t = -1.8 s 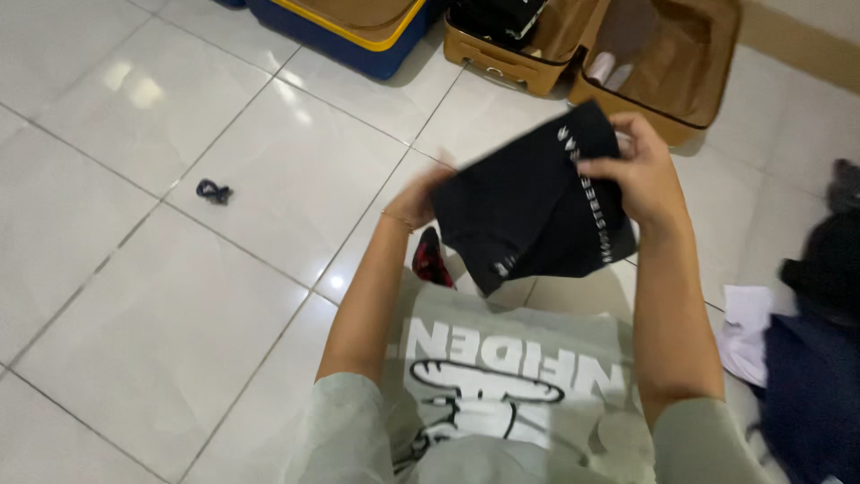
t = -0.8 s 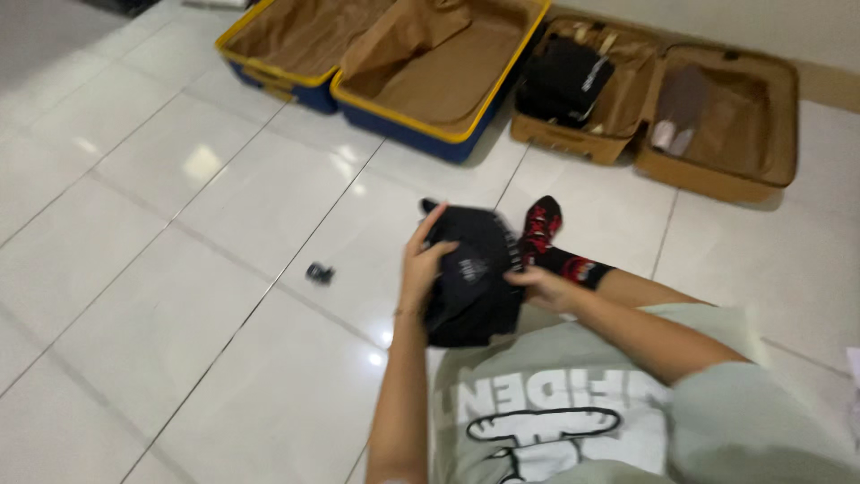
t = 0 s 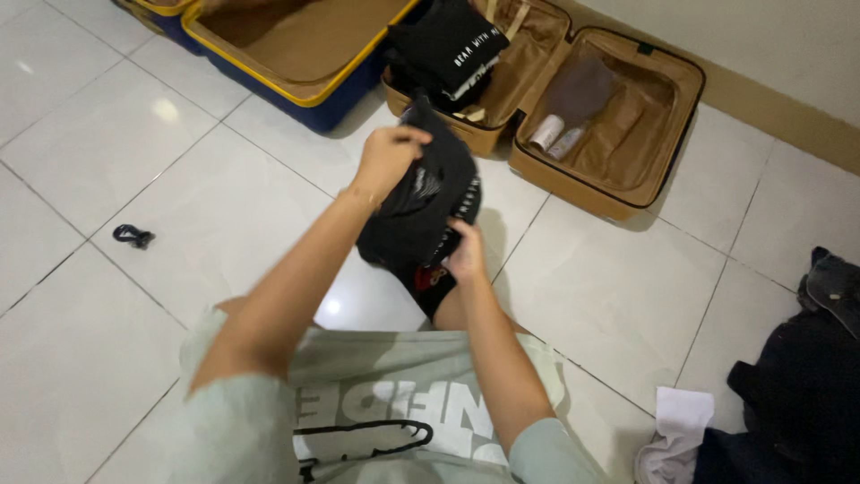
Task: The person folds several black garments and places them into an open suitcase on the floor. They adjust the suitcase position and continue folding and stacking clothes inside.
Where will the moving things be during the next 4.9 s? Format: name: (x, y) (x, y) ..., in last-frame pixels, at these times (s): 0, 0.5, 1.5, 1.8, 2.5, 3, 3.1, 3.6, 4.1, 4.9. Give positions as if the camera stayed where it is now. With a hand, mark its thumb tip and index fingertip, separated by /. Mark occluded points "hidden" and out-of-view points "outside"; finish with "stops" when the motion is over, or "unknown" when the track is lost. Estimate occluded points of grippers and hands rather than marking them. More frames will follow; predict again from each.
black t-shirt with WORKOUT STREETWEAR print: (427, 195) (520, 197) (384, 106) (359, 80) (449, 120) (566, 156) (561, 148) (442, 94) (398, 45) (395, 45)
large blue suitcase with yellow trim: (269, 47) (269, 47) (269, 47) (269, 47) (269, 47) (269, 47) (269, 47) (269, 47) (269, 47) (247, 17)
left hand: (413, 150)/(425, 140) (522, 169)/(540, 163) (393, 84)/(400, 65) (360, 85)/(364, 61) (429, 124)/(436, 98) (559, 135)/(575, 118) (558, 128)/(574, 111) (451, 95)/(464, 73) (391, 31)/outside (352, 123)/(345, 110)
right hand: (450, 221)/(447, 206) (541, 245)/(546, 227) (474, 127)/(476, 115) (442, 103)/(445, 88) (503, 145)/(508, 131) (617, 192)/(625, 179) (615, 187)/(624, 175) (504, 124)/(514, 118) (464, 99)/(487, 100) (412, 120)/(416, 95)

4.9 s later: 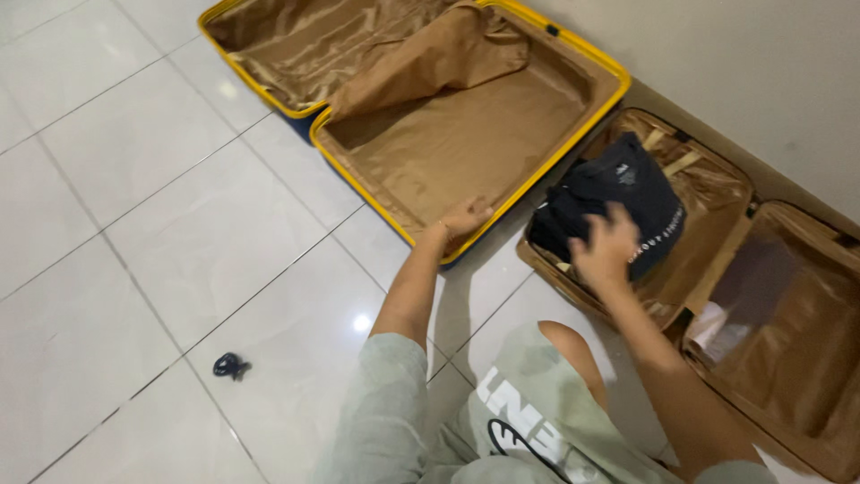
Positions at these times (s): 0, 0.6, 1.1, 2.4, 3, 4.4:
black t-shirt with WORKOUT STREETWEAR print: (615, 204) (649, 221) stops
large blue suitcase with yellow trim: (410, 87) (400, 84) (409, 83) (392, 90) (377, 93) (327, 53)
left hand: (489, 215)/(482, 195) (386, 202)/(380, 201) (389, 206)/(381, 210) (393, 218)/(387, 224) (393, 219)/(388, 225) (454, 142)/(447, 134)
right hand: (572, 246)/(588, 220) (434, 278)/(431, 258) (443, 280)/(433, 253) (477, 273)/(460, 251) (480, 265)/(462, 239) (524, 148)/(525, 133)

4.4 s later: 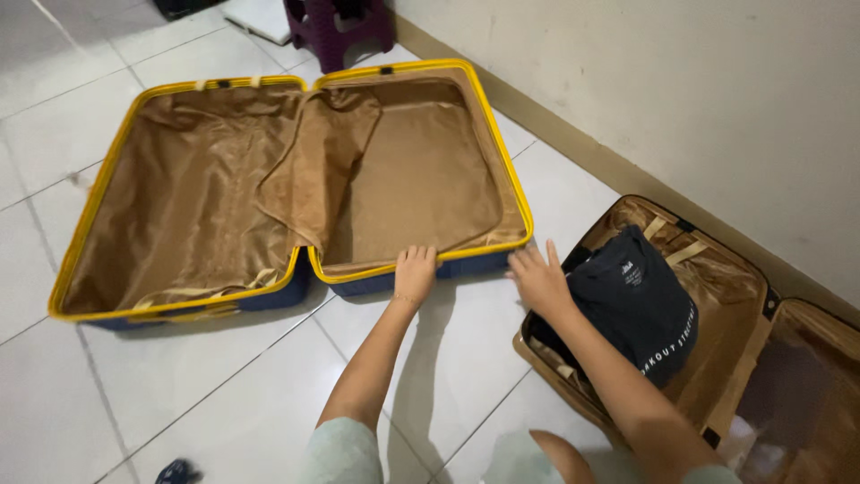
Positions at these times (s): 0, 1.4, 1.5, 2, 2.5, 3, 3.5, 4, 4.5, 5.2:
large blue suitcase with yellow trim: (302, 188) (332, 185) (333, 180) (324, 184) (328, 188) (314, 212) stops
left hand: (439, 264)/(431, 256) (464, 202)/(463, 202) (458, 204)/(455, 204) (436, 213)/(435, 219) (446, 209)/(446, 215) (554, 271)/(548, 262) (648, 406)/(629, 339) outside outside (519, 456)/(516, 438)
right hand: (512, 276)/(512, 260) (517, 362)/(527, 366) (517, 358)/(528, 365) (517, 356)/(529, 364) (504, 359)/(514, 367) (528, 397)/(529, 391) outside outside outside outside

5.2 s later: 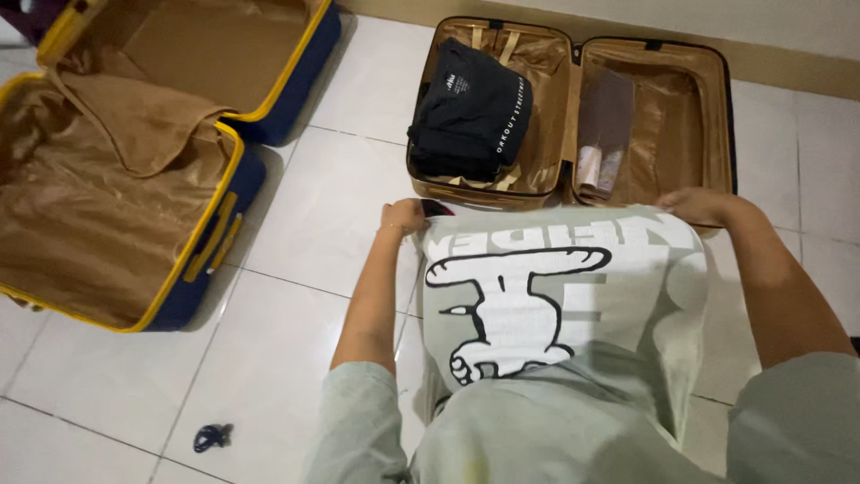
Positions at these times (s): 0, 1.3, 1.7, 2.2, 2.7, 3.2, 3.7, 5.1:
black t-shirt with WORKOUT STREETWEAR print: (473, 110) (531, 74) (615, 126) (598, 76) stops
black t-shirt with BEAR WITH ME print: hidden (444, 76) (444, 76) (444, 79) (499, 43) (611, 114) (629, 106) (629, 106)
left hand: (427, 225)/(420, 216) (445, 105)/(428, 88) (452, 122)/(429, 100) (446, 126)/(422, 104) (447, 126)/(430, 107) (455, 124)/(437, 111) (444, 109)/(408, 97) (438, 101)/(407, 97)
right hand: (659, 216)/(654, 214) (568, 68)/(571, 49) (652, 130)/(669, 120) (460, 109)/(474, 102) (520, 76)/(528, 43) (636, 99)/(665, 76) (483, 98)/(484, 114) outside

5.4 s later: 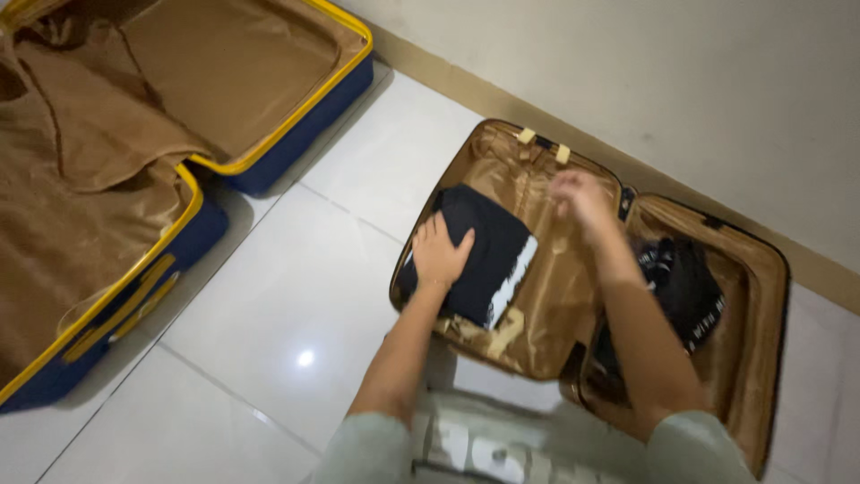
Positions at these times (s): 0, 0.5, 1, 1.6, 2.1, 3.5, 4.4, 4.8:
black t-shirt with white brushstroke print: (477, 255) (477, 255) (477, 255) (477, 255) (481, 258) (515, 188) (534, 170) (534, 170)
black garment with white label: hidden hidden hidden hidden hidden (481, 267) (510, 252) (502, 223)
left hand: (471, 233)/(437, 212) (457, 288)/(443, 267) (474, 306)/(468, 288) (467, 288)/(442, 267) (495, 239)/(474, 221) (486, 224)/(470, 218) (494, 222)/(478, 213) (453, 209)/(432, 193)
right hand: (557, 191)/(553, 187) (500, 321)/(512, 302) (497, 356)/(497, 345) (539, 313)/(534, 314) (513, 266)/(514, 267) (538, 200)/(540, 189) (523, 260)/(532, 258) (500, 233)/(523, 200)

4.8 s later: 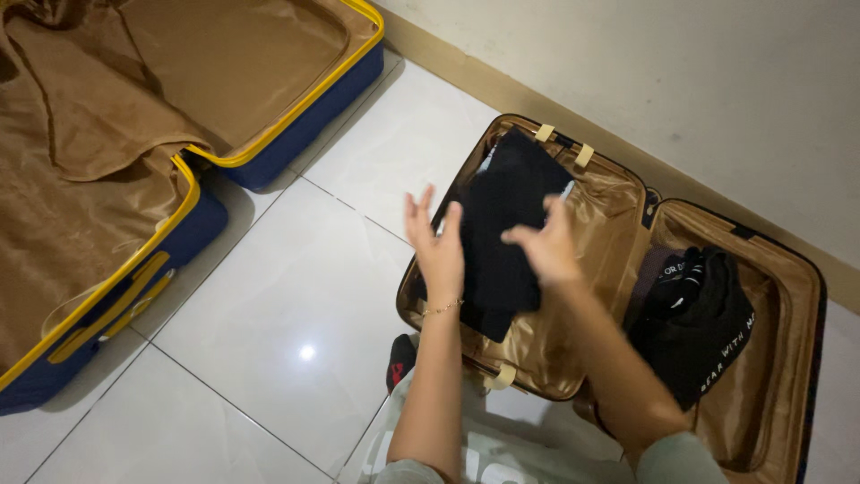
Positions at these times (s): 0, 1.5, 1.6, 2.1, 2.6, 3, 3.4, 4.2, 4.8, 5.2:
black t-shirt with WORKOUT STREETWEAR print: (679, 282) (679, 282) (679, 282) (679, 282) (679, 282) (679, 282) (679, 282) (679, 282) (636, 321) (674, 325)
black t-shirt with BEAR WITH ME print: (699, 329) (699, 329) (699, 329) (659, 333) (690, 322) (554, 252) (476, 275) stops
black garment with white label: (508, 222) (520, 176) stops
left hand: (456, 206)/(433, 188) (454, 209)/(442, 193) (463, 217)/(449, 199) (512, 262)/(505, 243) (474, 237)/(468, 219) (420, 223)/(425, 211) (447, 268)/(433, 234) (475, 270)/(465, 227) (478, 266)/(466, 228) (468, 247)/(454, 216)
right hand: (505, 233)/(531, 197) (501, 231)/(514, 202) (520, 244)/(530, 220) (686, 333)/(685, 335) (711, 311)/(771, 302) (599, 258)/(648, 221) (493, 280)/(508, 264) (555, 261)/(556, 247) (662, 322)/(656, 326) (710, 336)/(707, 323)

